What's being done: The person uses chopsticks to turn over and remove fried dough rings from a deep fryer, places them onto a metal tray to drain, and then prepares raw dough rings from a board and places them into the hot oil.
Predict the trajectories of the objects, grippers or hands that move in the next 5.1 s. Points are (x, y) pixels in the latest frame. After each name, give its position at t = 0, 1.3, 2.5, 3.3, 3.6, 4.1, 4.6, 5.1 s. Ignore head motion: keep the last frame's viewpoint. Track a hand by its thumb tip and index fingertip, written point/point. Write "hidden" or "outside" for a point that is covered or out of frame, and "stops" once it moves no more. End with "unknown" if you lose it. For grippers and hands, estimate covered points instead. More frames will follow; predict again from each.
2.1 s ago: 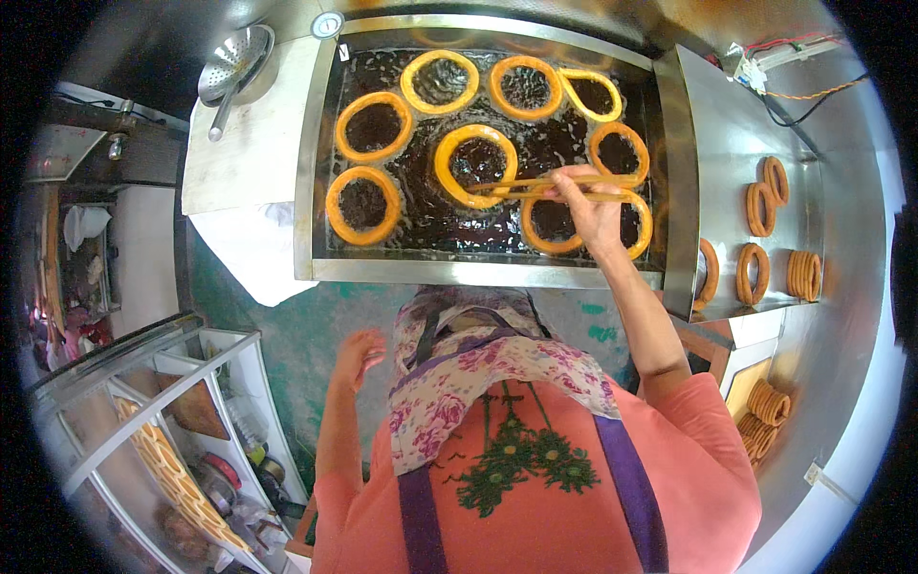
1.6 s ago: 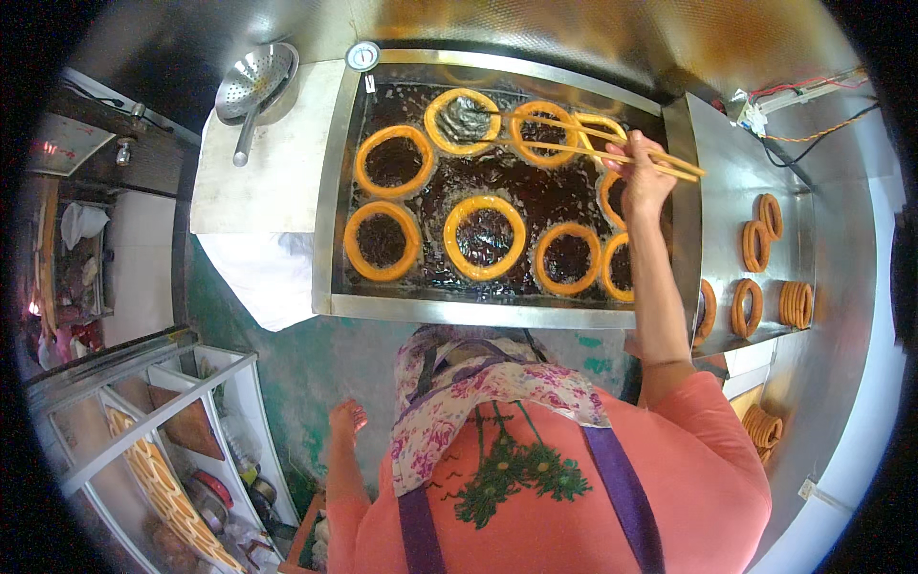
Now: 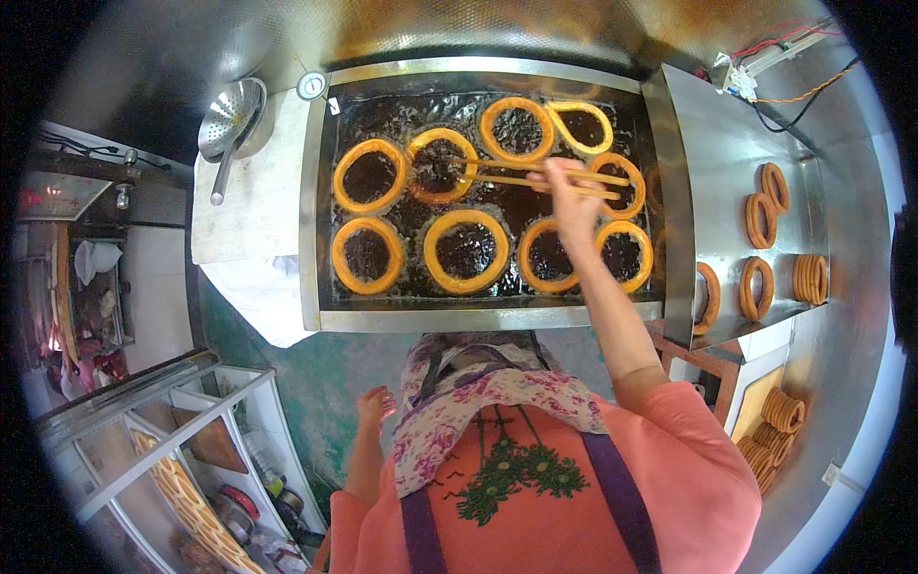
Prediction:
long wooden chopsticks: (542, 177) (484, 173) (633, 149) (613, 211) (593, 226) (587, 226) (614, 290) (673, 312)
pale yellow dough ring: (440, 165) (451, 183) (443, 187) stops
teardrop-shaped dough ring: (581, 128) (581, 128) (551, 128) (539, 168) (528, 179) (504, 171) (525, 194) (522, 187)
left hand: (382, 390)/(385, 385) (381, 383)/(383, 380) (370, 368)/(376, 365) (350, 360)/(356, 358) (357, 378)/(361, 374) (379, 402)/(383, 396) (387, 390)/(391, 384) (383, 377)/(387, 375)
right hand: (555, 165)/(551, 162) (473, 164)/(473, 162) (641, 136)/(638, 139) (641, 206)/(637, 207) (627, 231)/(622, 232) (628, 247)/(620, 245) (652, 304)/(644, 302) (699, 320)/(692, 318)

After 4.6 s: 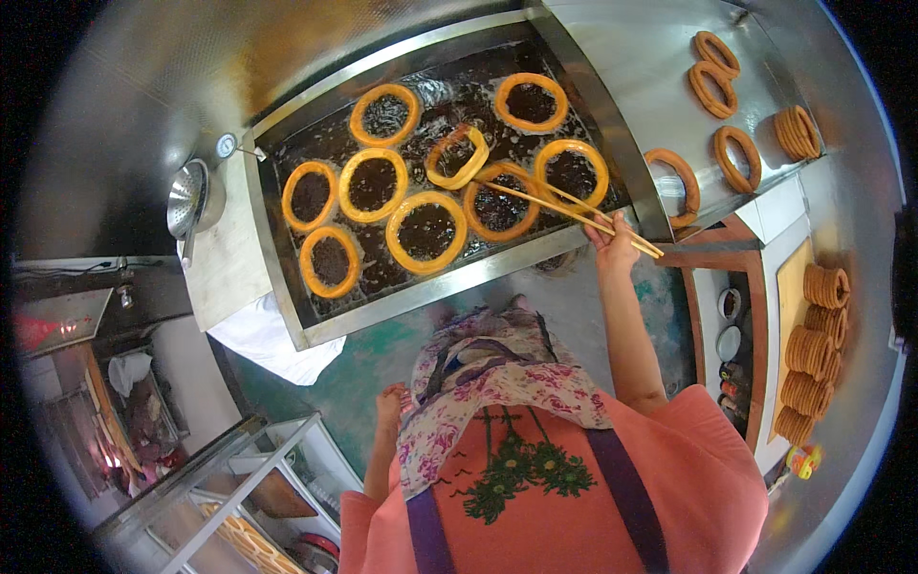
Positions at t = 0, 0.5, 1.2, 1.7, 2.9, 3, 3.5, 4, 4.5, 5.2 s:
long wooden chopsticks: (574, 212) (629, 204) (589, 149) (634, 235) (652, 276) (620, 264) (582, 237) (653, 237) (392, 226) (431, 218)
teardrop-shaped dough ring: (456, 158) (441, 145) stops
golden dough ring: (531, 103) (531, 103) (522, 76) (507, 72) stops
left hand: (399, 390)/(403, 382) (395, 378)/(399, 375) (374, 375)/(378, 371) (378, 368)/(384, 360) (381, 359)/(388, 354) (382, 362)/(387, 358) (387, 385)/(391, 383) (403, 387)/(406, 381) (398, 413)/(401, 408) (413, 410)/(413, 404)
right hand: (619, 211)/(611, 212) (661, 201)/(655, 203) (624, 175)/(615, 172) (680, 257)/(674, 255) (696, 295)/(690, 293) (659, 266)/(654, 268) (636, 254)/(629, 254) (703, 228)/(698, 231) (413, 194)/(416, 197) (466, 191)/(462, 195)

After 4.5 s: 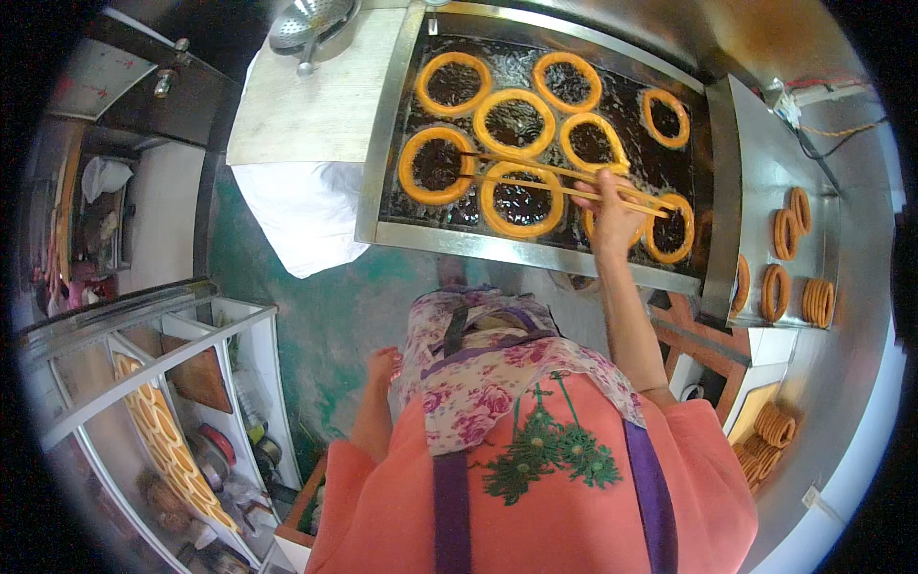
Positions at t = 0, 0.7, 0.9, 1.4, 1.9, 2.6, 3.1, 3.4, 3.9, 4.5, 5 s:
long wooden chopsticks: (567, 184) (569, 194) (581, 199) (550, 90) (568, 100) (638, 133) (590, 141) (591, 147) (637, 173) (668, 204) (613, 190)
pale yellow dough ring: (514, 123) (514, 123) (514, 123) (514, 123) (514, 123) (514, 123) (514, 123) (504, 114) (535, 129) (527, 116) (527, 116)
golden dough ring: (438, 165) (429, 164) (439, 172) (447, 181) stops
golden dough ring: (453, 83) (453, 83) (453, 83) (458, 73) (461, 61) (470, 65) stops
left hand: (395, 352)/(397, 348) (412, 355)/(412, 349) (417, 355)/(418, 350) (395, 358)/(396, 354) (393, 352)/(392, 347) (400, 350)/(400, 344) (405, 350)/(404, 342) (406, 361)/(406, 354) (413, 353)/(414, 347) (415, 358)/(416, 352) (413, 372)/(412, 365)
right hand: (610, 173)/(604, 176) (613, 194)/(606, 194) (627, 188)/(620, 190) (576, 80)/(575, 85) (616, 116)/(608, 116) (664, 125)/(660, 126) (627, 140)/(620, 141) (635, 155)/(625, 155) (668, 172)/(662, 173) (701, 192)/(694, 194) (649, 174)/(641, 176)

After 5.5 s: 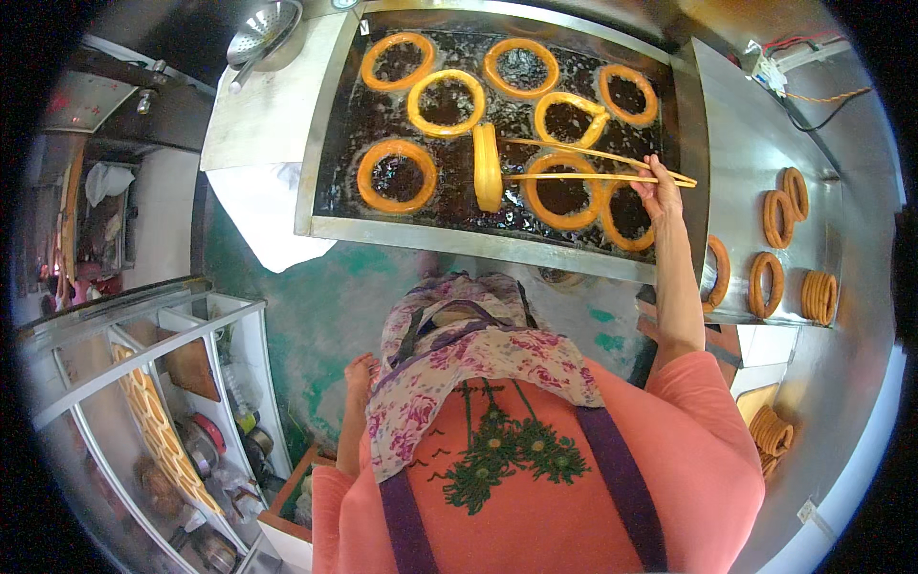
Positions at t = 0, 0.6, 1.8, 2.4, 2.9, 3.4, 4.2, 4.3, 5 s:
long wooden chopsticks: (600, 166) (622, 166) (600, 187) (551, 118) (642, 137) (665, 216) (626, 260) (636, 259) (710, 325)
thick yellow dough ring: (488, 168) (484, 176) (461, 180) (452, 173) stops
golden dough ring: (562, 189) (562, 189) (562, 189) (562, 189) (562, 189) (562, 189) (551, 196) (546, 193) (528, 186)
left hand: (369, 357)/(370, 350) (376, 345)/(379, 339) (366, 348)/(368, 341) (364, 336)/(367, 332) (355, 322)/(358, 321) (342, 292)/(347, 294) (368, 302)/(373, 300) (368, 302)/(373, 301) (369, 305)/(376, 309)
right hand: (654, 158)/(645, 159) (660, 147)/(656, 151) (653, 178)/(646, 178) (575, 108)/(570, 107) (692, 152)/(687, 153) (705, 239)/(699, 238) (653, 260)/(647, 259) (661, 261)/(656, 260) (732, 334)/(727, 331)

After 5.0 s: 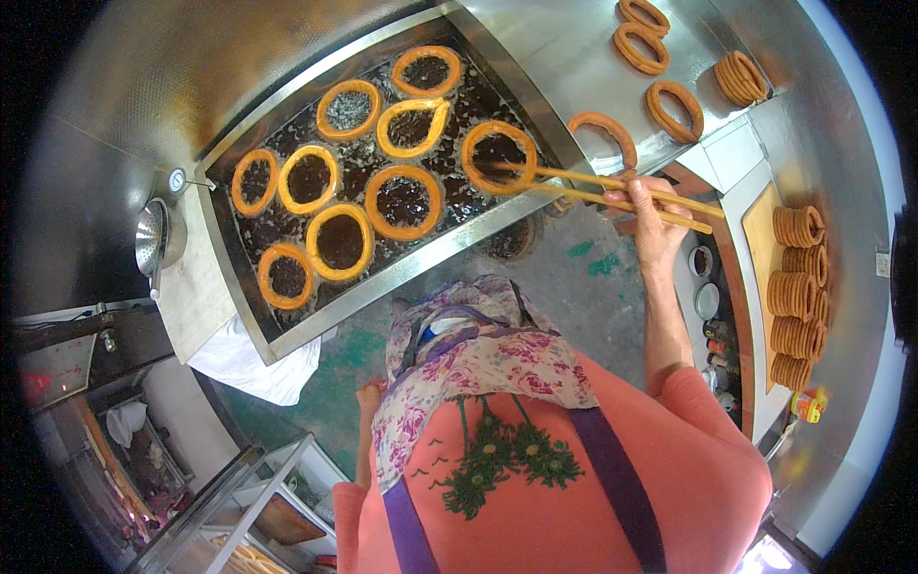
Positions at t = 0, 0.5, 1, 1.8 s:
long wooden chopsticks: (605, 192) (558, 171) (572, 184) (541, 188)
golden dough ring: (498, 158) (484, 164) (475, 167) (475, 167)
left hand: (374, 381)/(381, 380) (375, 379)/(379, 373) (366, 376)/(370, 372) (355, 376)/(359, 373)
right hand: (634, 182)/(629, 183) (569, 162)/(567, 161) (594, 170)/(590, 174) (568, 178)/(567, 181)

